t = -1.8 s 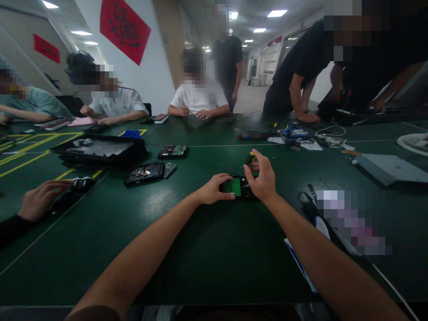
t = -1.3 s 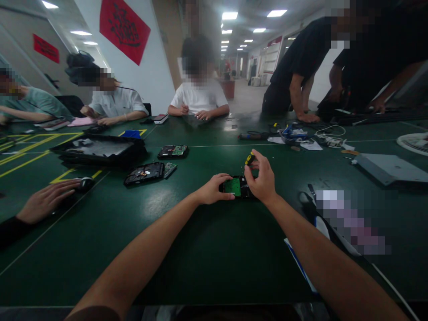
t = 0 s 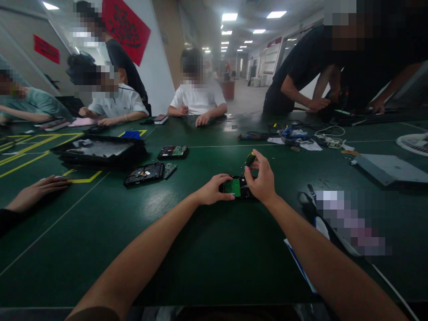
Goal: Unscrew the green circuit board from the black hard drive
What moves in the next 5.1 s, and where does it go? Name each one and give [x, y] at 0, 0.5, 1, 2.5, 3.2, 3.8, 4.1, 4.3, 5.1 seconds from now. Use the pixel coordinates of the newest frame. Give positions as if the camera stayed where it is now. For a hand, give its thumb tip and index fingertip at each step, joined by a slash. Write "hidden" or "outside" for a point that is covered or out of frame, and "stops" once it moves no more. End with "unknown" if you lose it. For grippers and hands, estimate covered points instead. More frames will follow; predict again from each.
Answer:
right hand: [248, 168]/[254, 149] [247, 169]/[255, 150] [248, 168]/[254, 149] [248, 169]/[254, 150] [248, 168]/[253, 150] [249, 168]/[253, 150] [248, 168]/[252, 151] [248, 166]/[250, 151] [244, 153]/[244, 148]

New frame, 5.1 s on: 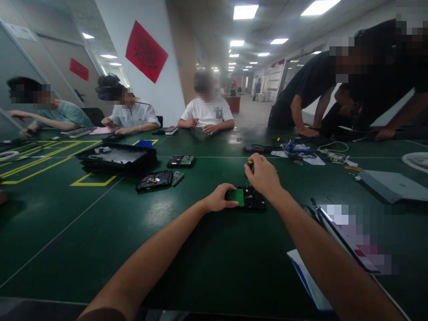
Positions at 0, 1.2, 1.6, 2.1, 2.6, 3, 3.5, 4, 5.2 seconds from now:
black and yellow screwdriver: [250, 167] [248, 175] stops
right hand: [248, 165]/[248, 161] [247, 166]/[243, 170] [243, 165]/[243, 171] [243, 165]/[242, 171] [247, 165]/[246, 169] stops

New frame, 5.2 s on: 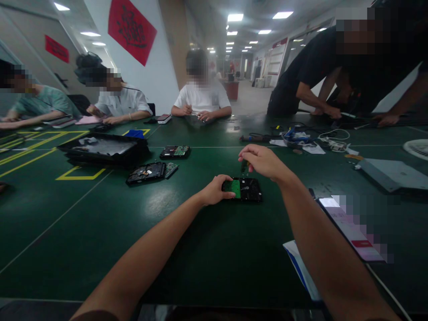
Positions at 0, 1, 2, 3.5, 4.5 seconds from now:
black hard drive with green circuit board: [241, 189] [242, 189] [241, 189] [242, 189] [225, 199]
black and yellow screwdriver: [243, 167] [243, 165] [241, 163] [261, 162] [249, 170]
left hand: [234, 195]/[234, 179] [234, 195]/[234, 179] [235, 195]/[234, 178] [235, 196]/[235, 178] [217, 216]/[219, 183]
right hand: [243, 154]/[240, 158] [242, 153]/[243, 157] [237, 155]/[237, 156] [255, 151]/[253, 152] [241, 172]/[247, 169]

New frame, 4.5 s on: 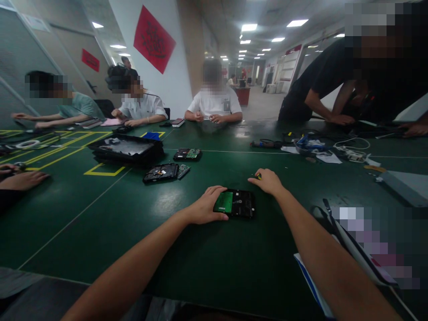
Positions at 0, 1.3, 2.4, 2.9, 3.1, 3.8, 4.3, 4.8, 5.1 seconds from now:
black and yellow screwdriver: [259, 177] [258, 178] [247, 186] [258, 164] [252, 165] [243, 170] stops
left hand: [227, 219]/[229, 188] [221, 203]/[219, 185] [220, 197]/[218, 182] [228, 197]/[226, 182] [227, 196]/[227, 184] stops
right hand: [251, 178]/[257, 175] [255, 178]/[256, 178] [243, 190]/[243, 191] [252, 164]/[253, 159] [247, 166]/[247, 160] [242, 173]/[239, 167] [241, 174]/[238, 168] [240, 174]/[238, 167] [239, 176]/[235, 171]

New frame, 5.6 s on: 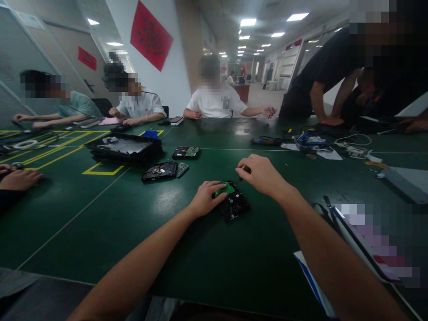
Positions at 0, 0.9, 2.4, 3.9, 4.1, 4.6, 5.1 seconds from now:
black and yellow screwdriver: [245, 170] [236, 174] stops
left hand: [226, 194]/[228, 185] [226, 195]/[225, 180] [236, 213]/[232, 188] [231, 204]/[231, 185] stops
right hand: [237, 169]/[238, 170] [236, 166]/[229, 165] [239, 162]/[235, 163] [238, 166]/[239, 168] stops

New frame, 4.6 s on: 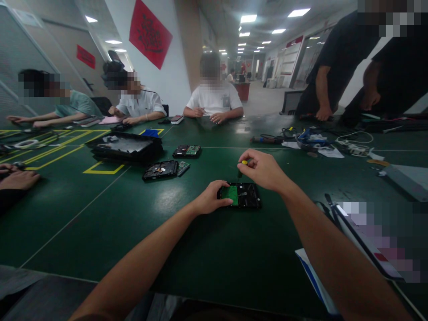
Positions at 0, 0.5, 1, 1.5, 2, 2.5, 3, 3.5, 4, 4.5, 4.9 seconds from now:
right hand: [240, 165]/[240, 163] [240, 161]/[237, 164] [240, 160]/[235, 163] [240, 158]/[234, 161] [240, 158]/[233, 160] [240, 158]/[233, 159] [241, 156]/[235, 158] [240, 157]/[233, 158] [240, 156]/[234, 158] [240, 157]/[236, 160] [239, 158]/[238, 162]

